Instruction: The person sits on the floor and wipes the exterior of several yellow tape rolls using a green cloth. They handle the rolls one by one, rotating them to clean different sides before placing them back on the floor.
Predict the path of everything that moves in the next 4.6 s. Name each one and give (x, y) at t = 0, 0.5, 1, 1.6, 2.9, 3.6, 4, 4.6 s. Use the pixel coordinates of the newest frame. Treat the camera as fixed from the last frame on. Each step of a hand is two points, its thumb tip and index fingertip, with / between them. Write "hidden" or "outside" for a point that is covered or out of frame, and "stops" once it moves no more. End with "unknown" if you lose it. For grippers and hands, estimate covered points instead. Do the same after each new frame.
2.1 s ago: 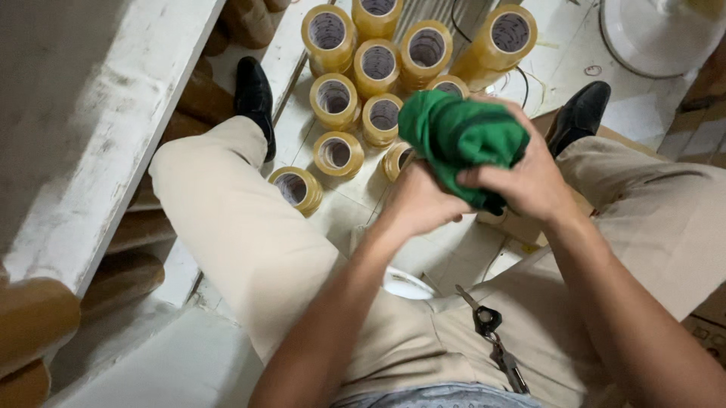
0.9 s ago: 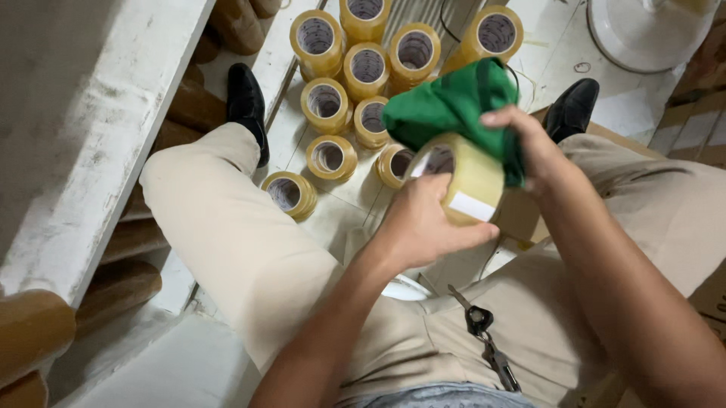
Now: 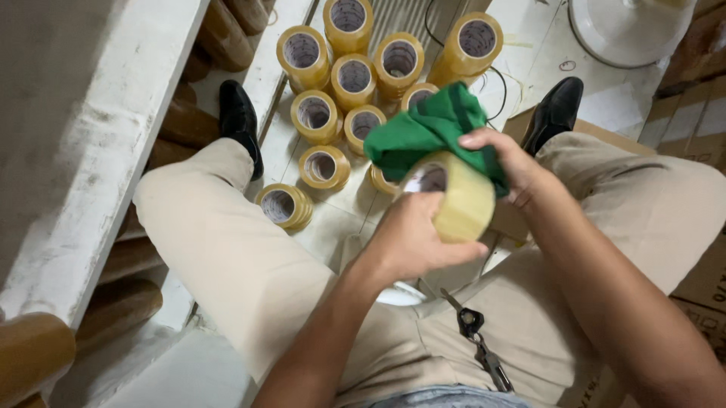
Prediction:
green cloth: (434, 130) (427, 160) (446, 148) (435, 144) (450, 162) (449, 153) (456, 145) (449, 151)
yellow tape roll: (449, 197) (438, 208) (427, 217) (448, 204) hidden (440, 212) (448, 208) (439, 209)
left hand: (479, 257)/(466, 224) (455, 230)/(441, 199) (458, 241)/(452, 229) (474, 278)/(465, 230) (464, 235)/(450, 227) (466, 230)/(449, 203) (469, 271)/(457, 222) (463, 227)/(453, 206)
right hand: (453, 134)/(435, 140) (415, 198)/(436, 121) (435, 167)/(442, 135) (460, 146)/(446, 157) (438, 203)/(459, 122) (437, 184)/(454, 134) (472, 156)/(454, 159) (442, 185)/(458, 125)

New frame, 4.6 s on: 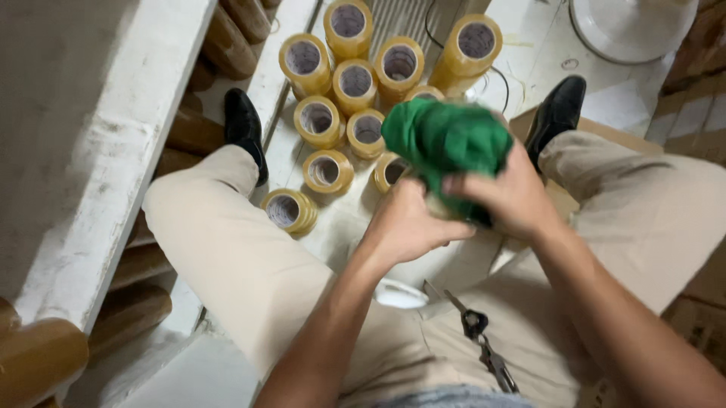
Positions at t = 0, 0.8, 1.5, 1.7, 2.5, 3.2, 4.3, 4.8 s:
green cloth: (448, 147) (444, 151) (445, 147) (438, 156) (433, 153) (436, 152) (450, 143) (462, 127)
yellow tape roll: (438, 206) (433, 209) (433, 206) hidden hidden hidden (440, 205) (454, 204)
left hand: (463, 223)/(452, 203) (462, 241)/(455, 218) (460, 236)/(451, 220) (461, 220)/(447, 213) (466, 221)/(453, 206) (461, 226)/(445, 208) (471, 231)/(450, 191) (478, 241)/(456, 208)
right hand: (441, 182)/(457, 122) (435, 182)/(452, 126) (443, 176)/(448, 130) (431, 200)/(446, 108) (427, 197)/(441, 107) (430, 202)/(442, 102) (450, 177)/(468, 106) (467, 164)/(468, 113)

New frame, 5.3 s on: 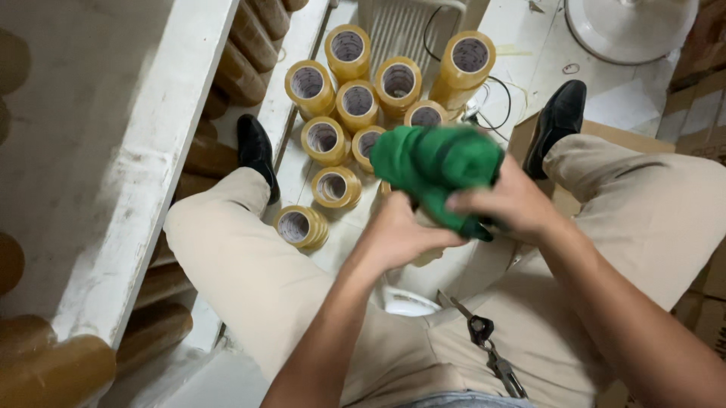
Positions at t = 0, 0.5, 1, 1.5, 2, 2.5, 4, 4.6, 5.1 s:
green cloth: (438, 168) (450, 141) (443, 167) (449, 154) (436, 145) (450, 144) (431, 156) (417, 155) (429, 176)
yellow tape roll: (427, 252) (451, 215) (448, 216) (444, 217) (463, 211) (443, 204) (424, 227) (463, 212) (460, 214)
left hand: (463, 249)/(445, 213) (477, 257)/(458, 219) (461, 244)/(441, 217) (468, 242)/(442, 202) (485, 264)/(468, 224) (466, 262)/(450, 218) (452, 247)/(417, 241) (486, 275)/(475, 235) (456, 258)/(441, 231)
right hand: (455, 182)/(448, 148) (454, 177)/(447, 131) (441, 226)/(449, 114) (442, 190)/(445, 130) (479, 153)/(459, 164) (481, 167)/(462, 163) (434, 202)/(426, 105) (470, 149)/(441, 153) (434, 228)/(434, 121)

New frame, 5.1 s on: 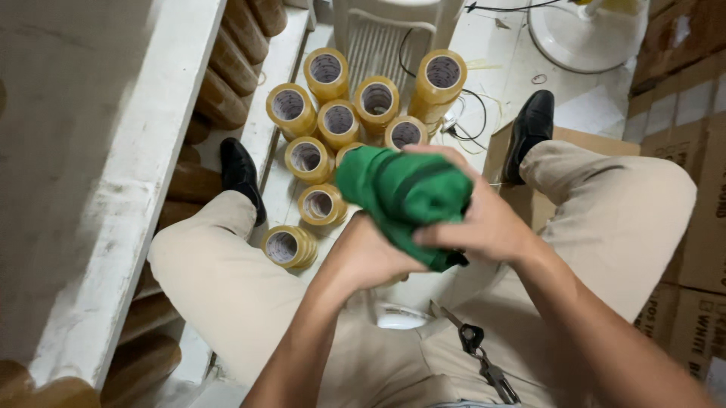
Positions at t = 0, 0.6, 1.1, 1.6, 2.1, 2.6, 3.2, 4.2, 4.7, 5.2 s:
green cloth: (406, 195) (415, 162) (403, 197) (417, 165) (432, 159) (411, 171) (397, 166) (400, 165) (408, 164) (419, 154)
yellow tape roll: (437, 231) (435, 232) (426, 235) (418, 238) (418, 207) (408, 234) (427, 204) (426, 206) (411, 231) (414, 204)
left hand: (437, 273)/(422, 247) (457, 285)/(438, 250) (432, 270)/(411, 242) (442, 275)/(422, 242) (444, 262)/(420, 224) (438, 257)/(421, 219) (456, 265)/(426, 221) (447, 274)/(423, 220) (438, 252)/(417, 216) (435, 255)/(417, 219)
right hand: (415, 245)/(408, 143) (450, 168)/(432, 175) (401, 246)/(403, 149) (416, 190)/(415, 156) (458, 162)/(433, 166) (407, 207)/(421, 115) (449, 156)/(427, 169) (444, 140)/(424, 153) (397, 205)/(406, 115) (448, 157)/(427, 159)

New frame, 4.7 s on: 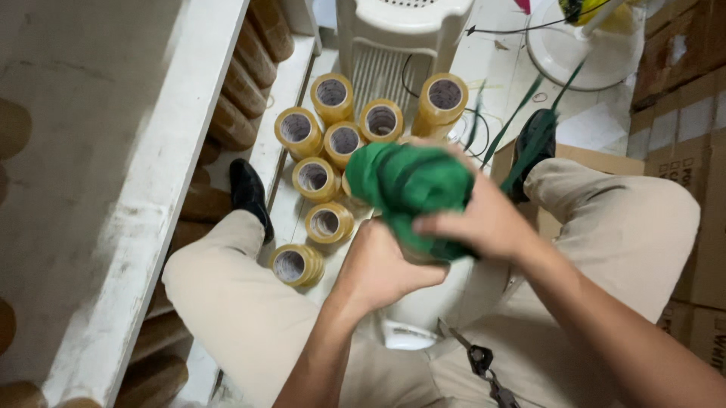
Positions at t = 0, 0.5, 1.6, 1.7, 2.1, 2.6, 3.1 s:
green cloth: (413, 189) (424, 177) (423, 186) (411, 202) (429, 192) (392, 197) (426, 200)
yellow tape roll: (417, 254) (420, 228) (417, 240) (418, 244) (423, 257) (447, 240) hidden
left hand: (444, 274)/(423, 238) (442, 279)/(423, 243) (445, 280)/(423, 242) (446, 279)/(427, 241) (447, 290)/(425, 251) (473, 295)/(451, 253) (452, 279)/(423, 261)
right hand: (404, 230)/(411, 143) (452, 181)/(431, 182) (424, 206)/(422, 174) (411, 241)/(415, 154) (429, 205)/(426, 155) (463, 184)/(438, 190) (431, 245)/(427, 149)

